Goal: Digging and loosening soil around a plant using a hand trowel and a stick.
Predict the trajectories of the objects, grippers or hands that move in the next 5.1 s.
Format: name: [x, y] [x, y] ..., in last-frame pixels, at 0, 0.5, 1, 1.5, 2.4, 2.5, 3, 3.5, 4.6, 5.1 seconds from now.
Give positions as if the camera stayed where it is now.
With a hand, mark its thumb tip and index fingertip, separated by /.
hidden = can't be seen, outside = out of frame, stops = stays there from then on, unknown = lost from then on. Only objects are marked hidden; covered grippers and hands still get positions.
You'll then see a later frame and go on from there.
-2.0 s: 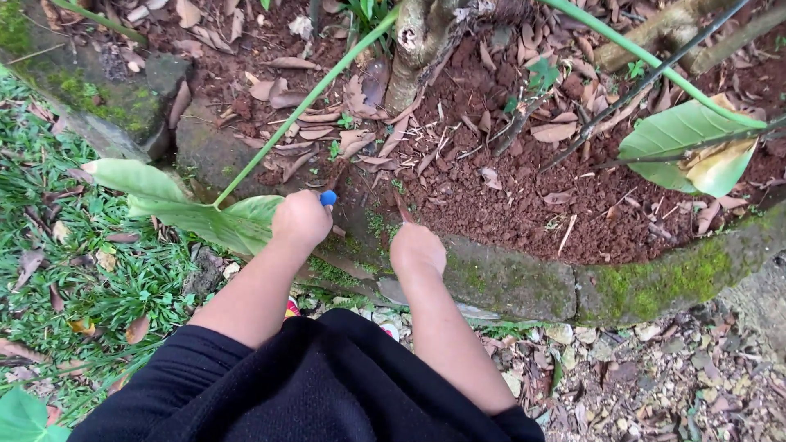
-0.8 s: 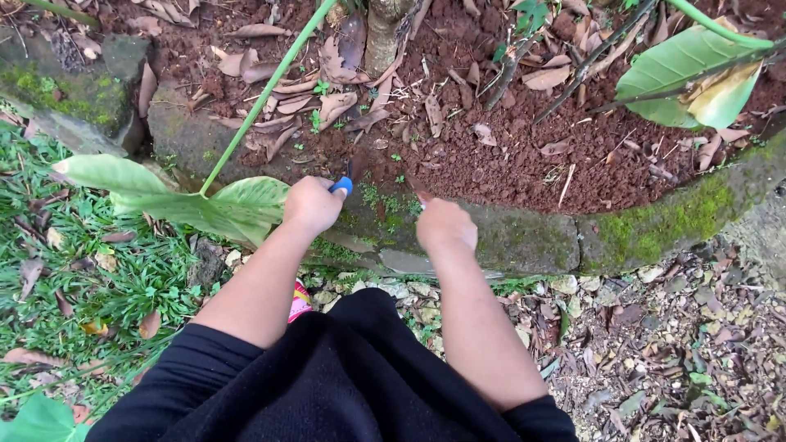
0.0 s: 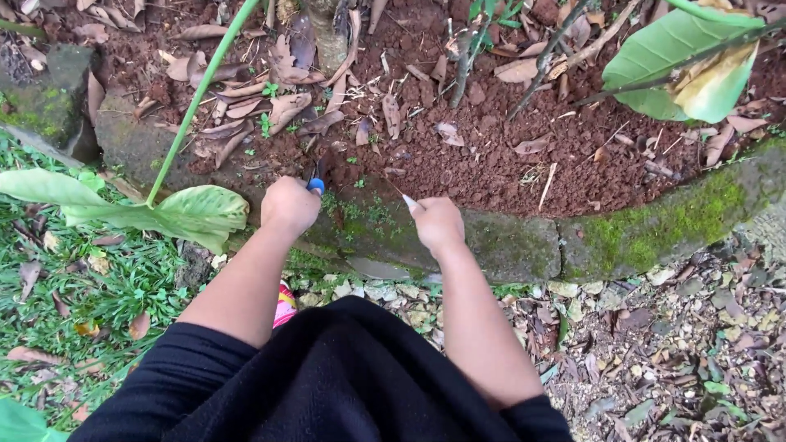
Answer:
blue-handled hand trowel: [318, 176] [318, 174] [313, 169] [288, 168] [303, 152] [300, 152] [269, 158] [293, 142] [283, 139] [284, 138]
muddy knife with a white handle: [405, 199] [381, 184] [377, 181] [368, 169] [340, 154] [344, 155] [357, 156] [334, 156] [349, 168] [349, 173]
left hand: [317, 192]/[313, 197] [317, 191]/[313, 195] [309, 181]/[310, 195] [280, 182]/[278, 180] [301, 165]/[298, 165] [297, 166]/[294, 166] [269, 182]/[263, 174] [285, 163]/[287, 169] [277, 149]/[279, 156] [275, 149]/[279, 157]
right hand: [412, 213]/[412, 214] [389, 213]/[390, 221] [384, 207]/[389, 211] [363, 207]/[372, 193] [344, 180]/[344, 192] [347, 188]/[350, 192] [354, 188]/[367, 180] [346, 185]/[348, 194] [356, 182]/[355, 186] [353, 207]/[361, 215]

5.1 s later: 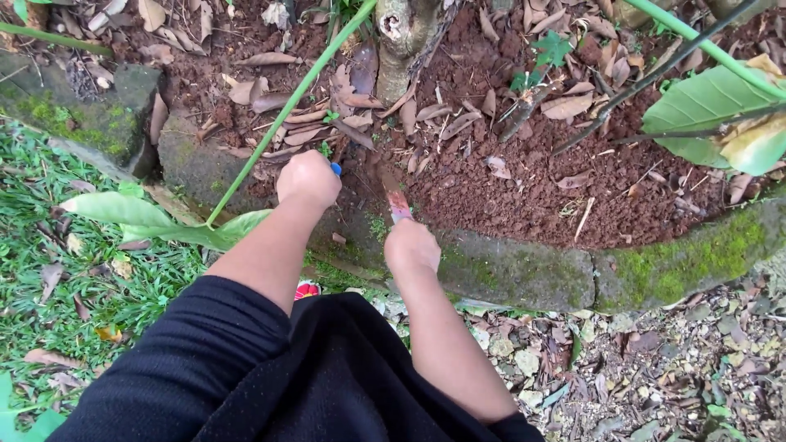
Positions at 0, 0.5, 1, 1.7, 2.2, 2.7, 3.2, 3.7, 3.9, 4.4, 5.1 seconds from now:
blue-handled hand trowel: [336, 163] [341, 164] [340, 163] [345, 163] [347, 160] [361, 147] [358, 148] [357, 148] [358, 145] [349, 151] [354, 155]
muddy knife with a white handle: [395, 199] [403, 189] [414, 209] [420, 210] [424, 216] [430, 215] [399, 189] [394, 180] [400, 191] [400, 185] [385, 174]
left hand: [329, 174]/[329, 182] [334, 174]/[330, 186] [330, 176]/[329, 185] [334, 178]/[330, 185] [332, 174]/[332, 180] [346, 161]/[345, 169] [350, 177]/[352, 187] [345, 175]/[353, 187] [344, 168]/[349, 182] [340, 181]/[345, 192] [345, 186]/[350, 198]
right hand: [399, 233]/[404, 239] [410, 205]/[408, 208] [417, 241]/[421, 246] [432, 222]/[429, 229] [428, 244]/[430, 245] [432, 242]/[437, 246] [399, 212]/[400, 220] [387, 204]/[384, 207] [405, 224]/[415, 214] [408, 215]/[418, 219] [385, 199]/[390, 206]

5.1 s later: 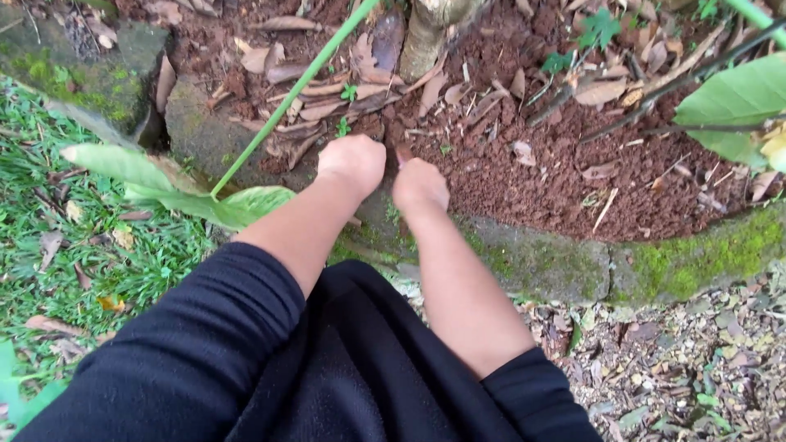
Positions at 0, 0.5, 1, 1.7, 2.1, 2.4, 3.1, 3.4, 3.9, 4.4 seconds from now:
blue-handled hand trowel: [372, 130] [326, 147] [330, 125] [347, 135] [355, 131] [363, 130] [365, 178] [375, 172] stops
muddy knife with a white handle: [403, 152] [400, 170] [381, 147] [435, 197] [416, 177] [429, 182] [430, 206] [423, 187] [431, 182] [420, 197]
left hand: [361, 163]/[366, 176] [305, 166]/[308, 175] [317, 154]/[321, 166] [328, 165]/[332, 178] [345, 162]/[349, 175] [347, 162]/[350, 174] [348, 189]/[343, 192] [358, 190]/[353, 199] [357, 196]/[353, 206] [354, 200]/[353, 209]
right hand: [402, 178]/[406, 186] [409, 205]/[416, 207] [370, 178]/[371, 186] [450, 223]/[456, 227] [416, 199]/[417, 212] [428, 197]/[437, 207] [435, 234]/[435, 240] [421, 207]/[421, 217] [430, 211]/[435, 218] [426, 231]/[427, 237]

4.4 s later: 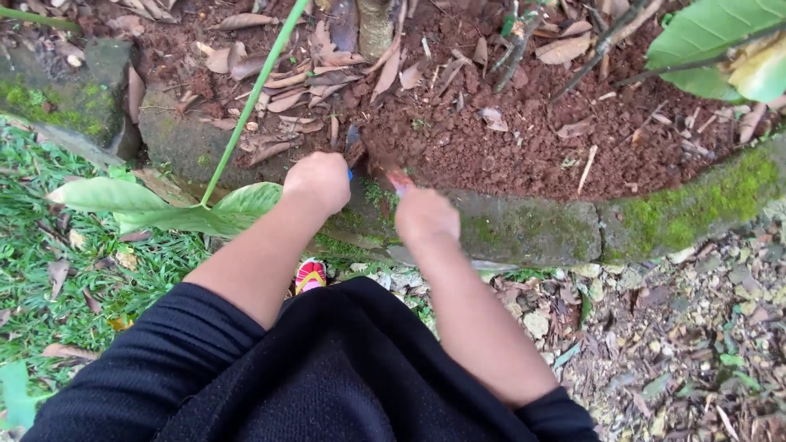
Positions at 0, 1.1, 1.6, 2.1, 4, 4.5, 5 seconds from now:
blue-handled hand trowel: [354, 162] [180, 224] [102, 424] outside outside outside outside
muddy knife with a white handle: [397, 179] hidden hidden outside outside outside outside
left hand: [332, 190]/[333, 199] [185, 239]/[205, 264] unknown

